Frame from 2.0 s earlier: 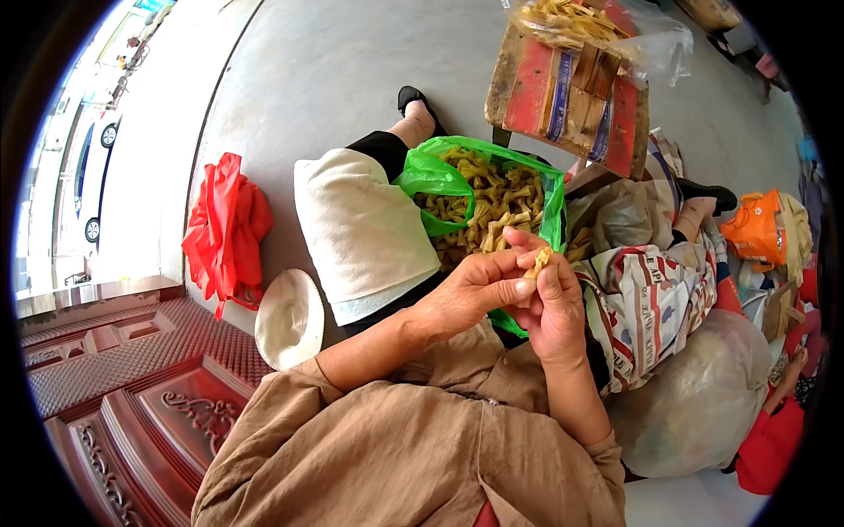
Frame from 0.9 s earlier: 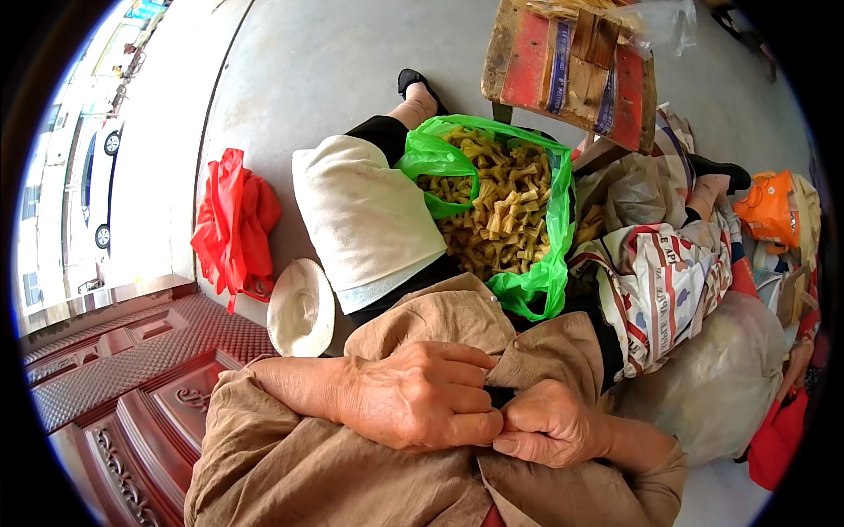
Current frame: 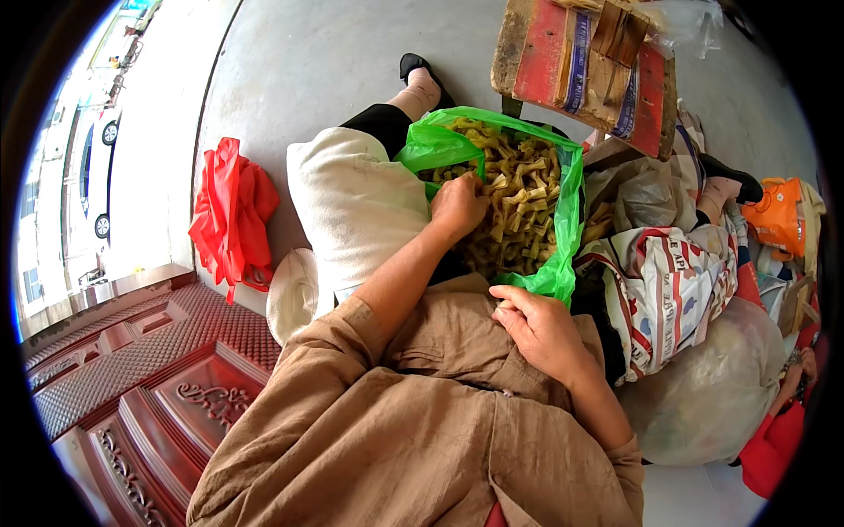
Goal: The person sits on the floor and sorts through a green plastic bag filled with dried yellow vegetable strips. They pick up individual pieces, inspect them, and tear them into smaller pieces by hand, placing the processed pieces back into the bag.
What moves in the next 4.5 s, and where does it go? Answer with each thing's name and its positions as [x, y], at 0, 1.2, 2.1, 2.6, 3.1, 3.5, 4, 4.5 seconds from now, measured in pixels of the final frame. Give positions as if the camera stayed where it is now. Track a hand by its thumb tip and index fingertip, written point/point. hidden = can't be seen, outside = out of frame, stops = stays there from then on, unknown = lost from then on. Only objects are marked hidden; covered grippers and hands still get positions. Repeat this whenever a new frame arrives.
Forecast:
short dried yellow strip: [506, 306] [519, 397] hidden hidden hidden hidden hidden hidden
long dried yellow strip: hidden hidden [596, 247] [595, 250] [608, 241] [715, 315] [727, 289] [598, 281]
left hand: [486, 200]/[475, 188] [500, 384]/[469, 412] [486, 253]/[486, 238] [482, 277]/[486, 262] [478, 279]/[479, 265] [544, 257]/[550, 208] [551, 292]/[553, 278] [337, 339]/[345, 323]
right hand: [500, 310]/[497, 291] [526, 413]/[562, 408] [603, 240]/[606, 245] [610, 217]/[612, 214] [628, 221]/[616, 228] [749, 377]/[715, 350] unknown

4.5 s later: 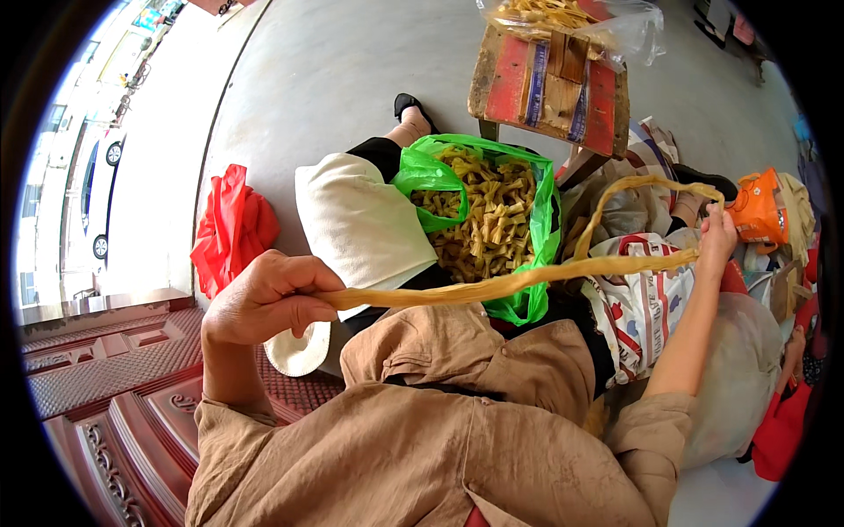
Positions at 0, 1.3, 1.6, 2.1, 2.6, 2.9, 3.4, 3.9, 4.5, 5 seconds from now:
long dried yellow strip: [567, 270] [519, 238] [546, 261] [553, 265] [541, 245] [552, 249] [566, 269] [583, 262] [565, 208] [628, 122]
left hand: [333, 311]/[340, 302] [501, 295]/[515, 286] [502, 304]/[517, 296] [522, 253]/[522, 244] [528, 279]/[526, 259] [533, 274]/[521, 272] [326, 138]/[334, 149] [518, 287]/[539, 262] [512, 209]/[516, 187] [489, 93]/[491, 84]
right hand: [715, 201]/[708, 207] [513, 295]/[492, 279] [542, 285]/[520, 289] [565, 262]/[553, 264] [558, 246]/[546, 220] [528, 250]/[534, 214] [568, 300]/[573, 262] [550, 304]/[534, 279] [583, 219]/[588, 202] [628, 137]/[629, 127]

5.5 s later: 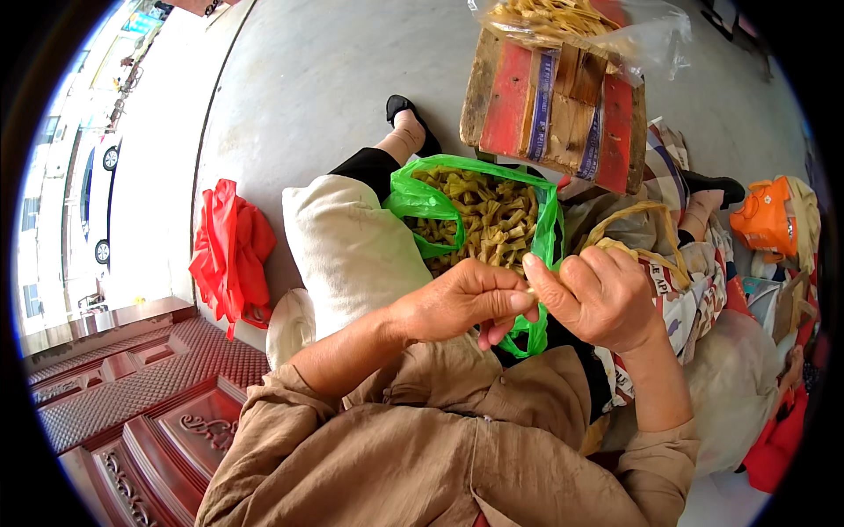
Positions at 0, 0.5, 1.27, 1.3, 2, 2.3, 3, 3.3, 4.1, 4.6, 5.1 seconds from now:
long dried yellow strip: [613, 240] [499, 333] [523, 349] [523, 342] [517, 343] [523, 321] [534, 322] [594, 115] [556, 333] [540, 341] [552, 350]
left hand: [528, 295]/[531, 321] [476, 410]/[490, 395] [494, 330]/[502, 320] [489, 325]/[497, 313] [498, 328]/[490, 334] [484, 299]/[483, 295] [492, 316]/[497, 299] [542, 107]/[543, 96] [500, 342]/[498, 370] [508, 386]/[518, 370] [515, 358]/[521, 352]
right hand: [553, 281]/[537, 257] [516, 355]/[503, 349] [539, 355]/[535, 349] [536, 350]/[534, 344] [531, 343]/[531, 297] [533, 338]/[542, 322] [553, 328]/[567, 327] [618, 141]/[625, 125] [580, 293]/[577, 276] [549, 363]/[512, 371] [570, 360]/[560, 358]

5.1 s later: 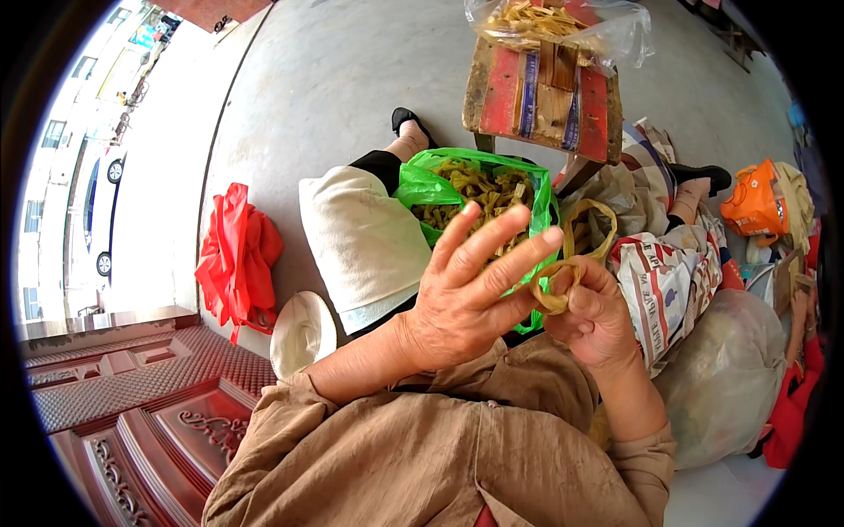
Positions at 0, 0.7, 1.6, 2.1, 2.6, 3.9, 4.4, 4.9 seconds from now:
long dried yellow strip: [557, 283] [543, 271] [525, 262] [522, 351] [570, 89] [542, 292] [562, 314] [546, 276]
left hand: [523, 298]/[528, 287] [512, 299]/[517, 281] [492, 268]/[494, 233] [480, 341]/[487, 327] [532, 93]/[529, 86] [509, 349]/[515, 335] [525, 312]/[531, 300] [516, 303]/[525, 290]
right hand: [574, 288]/[565, 291] [536, 279]/[533, 253] [554, 286]/[556, 278] [534, 354]/[550, 350] [602, 112]/[603, 102] [536, 322]/[513, 325] [569, 297]/[555, 293] [547, 284]/[547, 248]

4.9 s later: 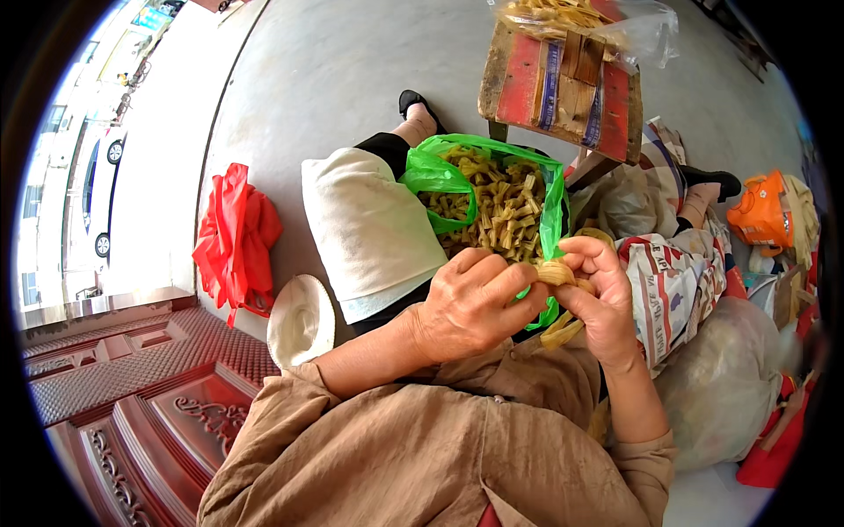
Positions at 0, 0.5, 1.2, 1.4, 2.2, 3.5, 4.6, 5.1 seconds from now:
long dried yellow strip: [557, 275] [539, 276] [549, 281] [545, 273] [582, 229] [598, 193] [503, 240] [519, 250]
left hand: [525, 302]/[535, 290] [535, 281]/[524, 279] [466, 186]/[486, 209] [509, 225]/[513, 262] [520, 288]/[531, 269] [479, 190]/[486, 171] [484, 223]/[476, 222] [495, 267]/[498, 256]
right hand: [558, 284]/[559, 246] [543, 278]/[540, 239] [558, 311]/[569, 305] [560, 302]/[573, 291] [559, 294]/[572, 297] [608, 200]/[612, 198] [498, 255]/[505, 245] [508, 262]/[503, 261]

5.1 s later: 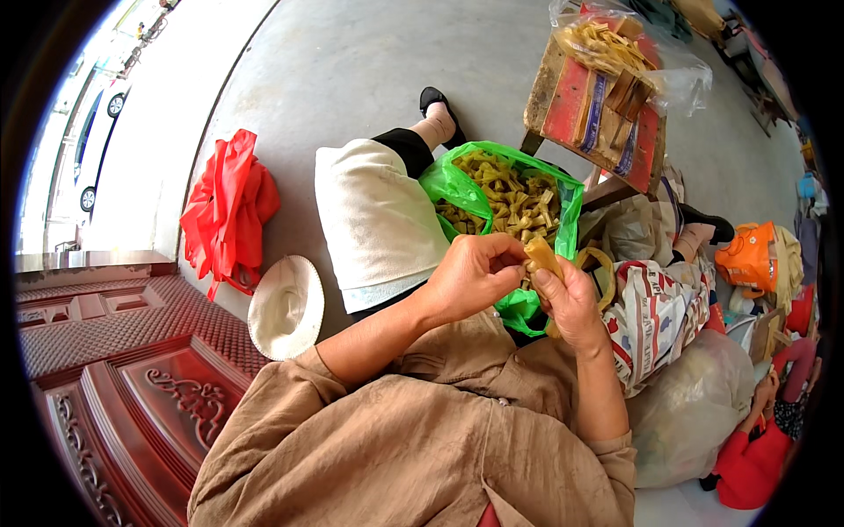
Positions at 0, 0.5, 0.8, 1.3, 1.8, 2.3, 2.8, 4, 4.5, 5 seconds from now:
long dried yellow strip: [545, 258] [584, 250] [557, 254] [571, 258] [558, 274] [545, 287] [552, 278] [549, 266] [563, 292] [582, 374]
knotted dried yellow piece: [527, 273] [534, 284] [524, 274] [538, 266] [537, 282] [531, 314] [524, 306] [530, 271] hidden hidden
left hand: [520, 271]/[522, 261] [523, 279]/[534, 267] [514, 250]/[514, 241] [526, 264]/[530, 262] [518, 279]/[529, 268] [525, 288]/[536, 281] [528, 282]/[542, 273] [530, 272]/[529, 264] [535, 265]/[535, 280] [501, 408]/[505, 406]
right hand: [534, 268]/[526, 267] [568, 262]/[560, 249] [543, 265]/[544, 270] [549, 267]/[544, 271] [549, 288]/[550, 274] [526, 301]/[539, 292] [542, 289]/[542, 283] [548, 269]/[537, 269] [583, 285]/[578, 260] [603, 299]/[619, 263]

